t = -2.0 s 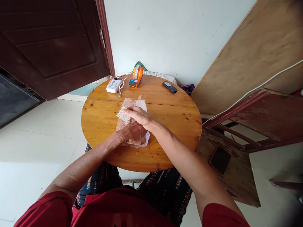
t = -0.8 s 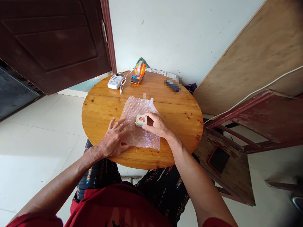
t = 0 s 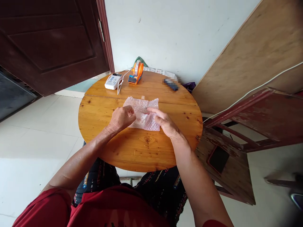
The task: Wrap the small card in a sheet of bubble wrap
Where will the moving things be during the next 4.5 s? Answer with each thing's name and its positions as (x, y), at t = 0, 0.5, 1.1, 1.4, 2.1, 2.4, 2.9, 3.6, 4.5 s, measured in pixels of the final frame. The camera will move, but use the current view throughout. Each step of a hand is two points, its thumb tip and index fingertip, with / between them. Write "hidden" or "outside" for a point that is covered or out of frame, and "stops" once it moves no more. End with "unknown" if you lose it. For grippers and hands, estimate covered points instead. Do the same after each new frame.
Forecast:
left hand: (133, 115)/(133, 116) (139, 119)/(136, 116) (139, 118)/(138, 118) (139, 117)/(137, 116) (127, 120)/(124, 119) (131, 118)/(130, 117) (135, 121)/(139, 119) (140, 123)/(140, 121) (142, 124)/(143, 119)
right hand: (153, 115)/(146, 110) (149, 119)/(150, 120) (152, 116)/(150, 115) (139, 124)/(139, 125) (135, 127)/(135, 123) (135, 124)/(135, 122) (142, 127)/(138, 124) (150, 120)/(155, 111) (154, 116)/(154, 118)

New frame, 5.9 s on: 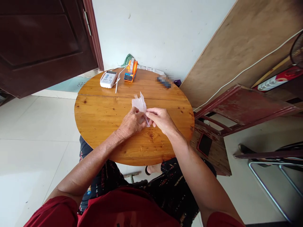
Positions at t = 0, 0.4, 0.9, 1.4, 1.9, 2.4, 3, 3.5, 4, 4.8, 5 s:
pinkish bubble wrap sheet: (141, 110) (140, 110) (141, 112) (142, 112) (141, 110) (145, 112) (145, 124) (144, 121) (142, 119) stops
left hand: (145, 121)/(145, 116) (139, 120)/(140, 115) (142, 119)/(142, 119) (142, 120)/(144, 116) (141, 120)/(144, 115) (140, 119)/(139, 114) (140, 125)/(142, 118) (142, 120)/(138, 123) (145, 121)/(139, 107) (143, 116)/(136, 104) (143, 118)/(136, 104)
right hand: (144, 114)/(144, 112) (143, 122)/(139, 115) (151, 117)/(144, 105) (149, 109)/(149, 103) (139, 106)/(141, 106) (144, 112)/(143, 111) (146, 128)/(144, 121) (146, 117)/(144, 120) (143, 111)/(142, 113) stops

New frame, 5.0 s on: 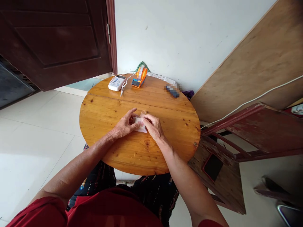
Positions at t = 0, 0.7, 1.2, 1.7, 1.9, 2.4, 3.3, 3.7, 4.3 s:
left hand: (142, 123)/(138, 109) (141, 123)/(139, 112) (142, 123)/(139, 112) (141, 123)/(139, 112) (141, 123)/(139, 113) (137, 121)/(135, 111) (136, 123)/(137, 122) (141, 128)/(141, 124) (140, 127)/(141, 122)
right hand: (142, 117)/(141, 121) (144, 123)/(139, 121) (144, 124)/(140, 122) (145, 124)/(140, 123) (145, 124)/(141, 125) (151, 120)/(148, 118) (147, 110)/(148, 115) (143, 108)/(143, 111) (143, 120)/(140, 122)

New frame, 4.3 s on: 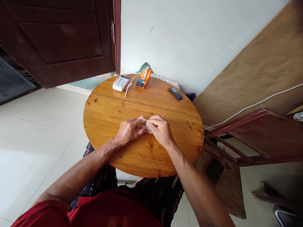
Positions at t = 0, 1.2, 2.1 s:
left hand: (144, 128)/(145, 124) (144, 128)/(144, 125) (137, 124)/(139, 121)
right hand: (147, 122)/(144, 124) (148, 129)/(145, 123) (154, 127)/(152, 125)

